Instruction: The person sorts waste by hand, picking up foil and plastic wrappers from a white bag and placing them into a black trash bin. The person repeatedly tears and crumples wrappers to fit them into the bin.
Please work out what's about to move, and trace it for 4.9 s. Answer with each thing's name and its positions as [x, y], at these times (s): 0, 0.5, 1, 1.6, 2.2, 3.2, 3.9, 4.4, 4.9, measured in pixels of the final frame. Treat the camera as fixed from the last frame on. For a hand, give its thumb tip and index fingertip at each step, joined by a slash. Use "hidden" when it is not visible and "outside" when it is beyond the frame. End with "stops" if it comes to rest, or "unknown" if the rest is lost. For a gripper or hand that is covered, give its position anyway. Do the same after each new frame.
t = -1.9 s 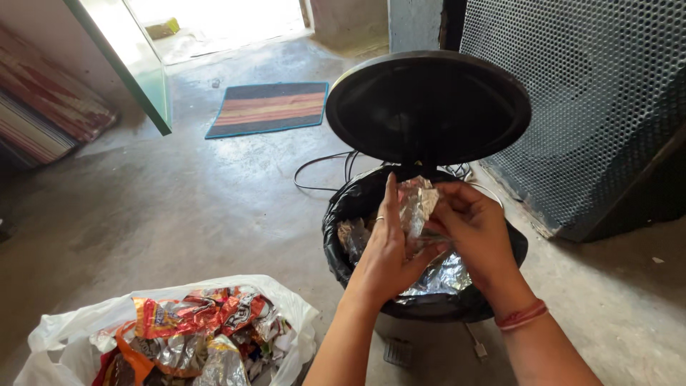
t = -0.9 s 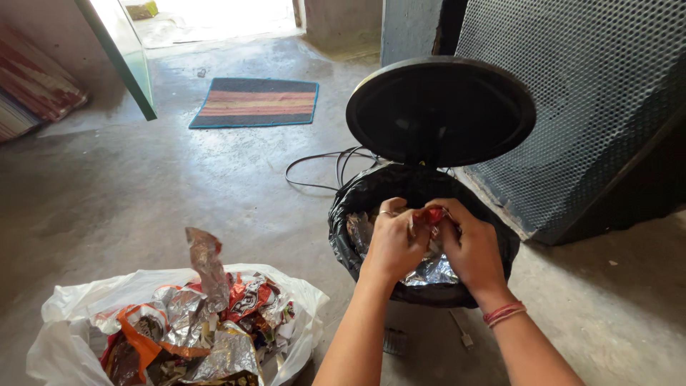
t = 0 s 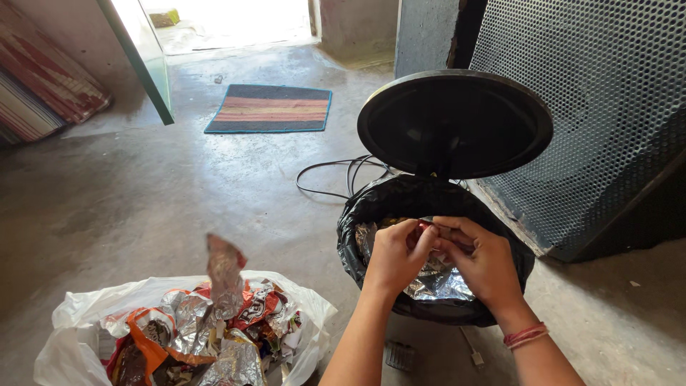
small red and silver foil wrapper: [426, 227] [429, 238] [435, 234] [432, 238] [435, 243] [421, 229] [433, 239] [420, 233] [434, 240]
left hand: [431, 226]/[430, 230] [424, 223]/[423, 224] [424, 227]/[424, 221] [423, 229]/[424, 228] [430, 231]/[424, 234] [415, 227]/[421, 233] [434, 228]/[427, 226] [419, 225]/[418, 233] [426, 222]/[426, 241]
right hand: [436, 242]/[436, 215] [437, 246]/[428, 212] [445, 243]/[436, 218] [437, 244]/[444, 232] [431, 252]/[424, 220] [424, 245]/[423, 207] [436, 250]/[432, 233] [428, 245]/[427, 215] [423, 251]/[428, 213]

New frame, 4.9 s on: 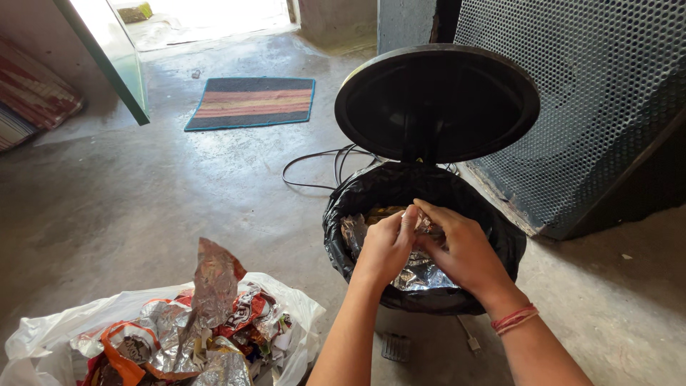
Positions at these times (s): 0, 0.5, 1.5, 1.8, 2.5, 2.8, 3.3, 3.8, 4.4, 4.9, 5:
small red and silver foil wrapper: [423, 225] [422, 226] [430, 220] [422, 221] [427, 220] [413, 215] [454, 219] [401, 210] [440, 228] [412, 214] [409, 216]
left hand: [415, 207]/[415, 227] [409, 217]/[415, 221] [429, 219]/[430, 205] [414, 215]/[417, 212] [428, 214]/[424, 225] [395, 199]/[396, 215] [435, 234]/[437, 231] [402, 204]/[393, 204] [437, 249]/[440, 239] [406, 207]/[410, 206] [400, 205]/[398, 205]
right hand: [413, 238]/[416, 198] [414, 235]/[419, 205] [434, 210]/[434, 217] [420, 212]/[426, 213] [430, 214]/[433, 216] [427, 212]/[434, 201] [465, 204]/[458, 194] [406, 240]/[411, 235] [444, 209]/[439, 208] [426, 224]/[426, 218] [418, 233]/[418, 227]

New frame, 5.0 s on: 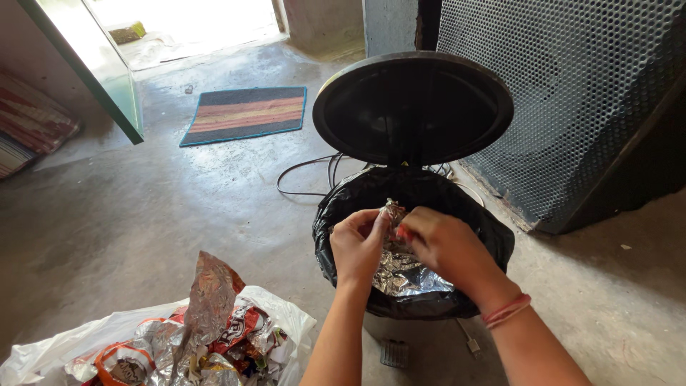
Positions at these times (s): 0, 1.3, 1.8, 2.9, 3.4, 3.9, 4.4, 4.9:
small red and silver foil wrapper: [396, 222] [398, 217] [398, 221] [422, 206] [420, 208] [431, 244] hidden hidden
left hand: [386, 211]/[385, 212] [389, 212]/[388, 209] [389, 219]/[388, 221] [418, 211]/[413, 212] [410, 206]/[410, 202] [412, 241]/[422, 219] [177, 336]/[182, 303] [355, 236]/[367, 217]
right hand: [405, 238]/[404, 232] [411, 228]/[413, 231] [404, 237]/[404, 227] [426, 198]/[425, 184] [423, 208]/[427, 207] [438, 224]/[428, 245] [425, 236]/[420, 232] [437, 262]/[455, 224]

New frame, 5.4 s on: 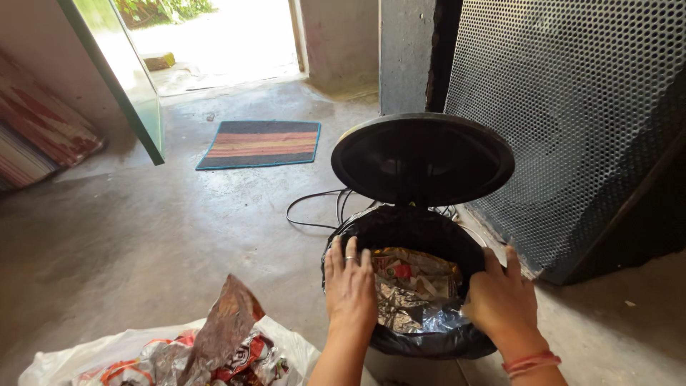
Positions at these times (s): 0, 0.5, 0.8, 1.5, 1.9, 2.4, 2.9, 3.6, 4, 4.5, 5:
large silver foil wrapper with red and yellow print: [427, 316] [413, 254] [421, 269] [412, 279] [424, 293] [423, 302] [423, 297] [426, 301] [429, 313] [427, 302] [425, 308]
left hand: [368, 281]/[363, 245] [393, 274]/[368, 229] [419, 275]/[400, 230] [427, 304]/[423, 253] [414, 270]/[415, 272] [407, 264]/[412, 274] [407, 271]/[403, 256] [410, 273]/[410, 261] [426, 283]/[423, 286] [414, 278]/[412, 276] [415, 284]/[415, 280]
right hand: [467, 308]/[478, 299] [459, 258]/[460, 249] [440, 273]/[437, 261] [431, 284]/[428, 264] [428, 293]/[428, 246] [445, 279]/[433, 271] [435, 268]/[438, 236] [442, 262]/[436, 254] [432, 273]/[427, 267] [446, 254]/[438, 250] [429, 269]/[426, 263]

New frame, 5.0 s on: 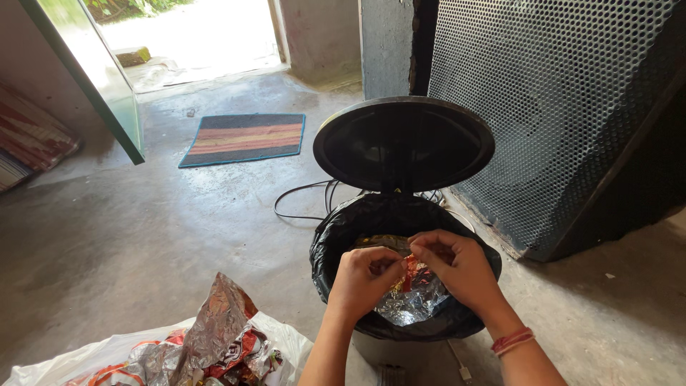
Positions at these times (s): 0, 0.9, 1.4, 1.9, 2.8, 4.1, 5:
large silver foil wrapper with red and yellow print: [412, 288] [408, 291] [401, 285] [401, 281] [402, 274] [403, 289] [403, 287]
left hand: [402, 266]/[402, 263] [395, 257]/[401, 260] [391, 248]/[390, 248] [385, 250]/[382, 248] [379, 245]/[380, 245] [389, 245]/[391, 265] [390, 257]/[385, 251]
right hand: [415, 251]/[412, 246] [405, 267]/[404, 261] [404, 261]/[407, 237] [417, 250]/[406, 250] [411, 254]/[411, 244] [412, 257]/[405, 253] [410, 257]/[402, 245]

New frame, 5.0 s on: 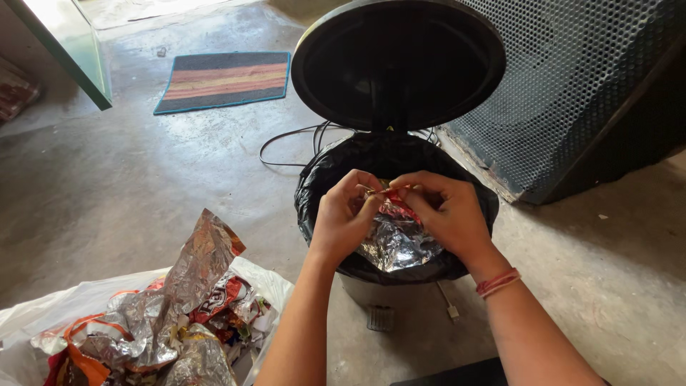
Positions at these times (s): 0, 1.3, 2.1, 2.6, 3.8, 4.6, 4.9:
large silver foil wrapper with red and yellow print: [397, 227] [401, 230] [395, 221] [398, 214] [386, 212] [392, 214] [392, 219]
left hand: [382, 196]/[377, 189] [391, 196]/[391, 196] [394, 200]/[392, 190] [395, 196]/[388, 187] [383, 188]/[382, 181] [368, 183]/[367, 182] [367, 187]/[367, 183]
right hand: [405, 195]/[396, 183] [401, 198]/[403, 185] [397, 199]/[392, 182] [415, 190]/[413, 180] [399, 204]/[396, 175] [406, 196]/[403, 183] [407, 203]/[405, 193]

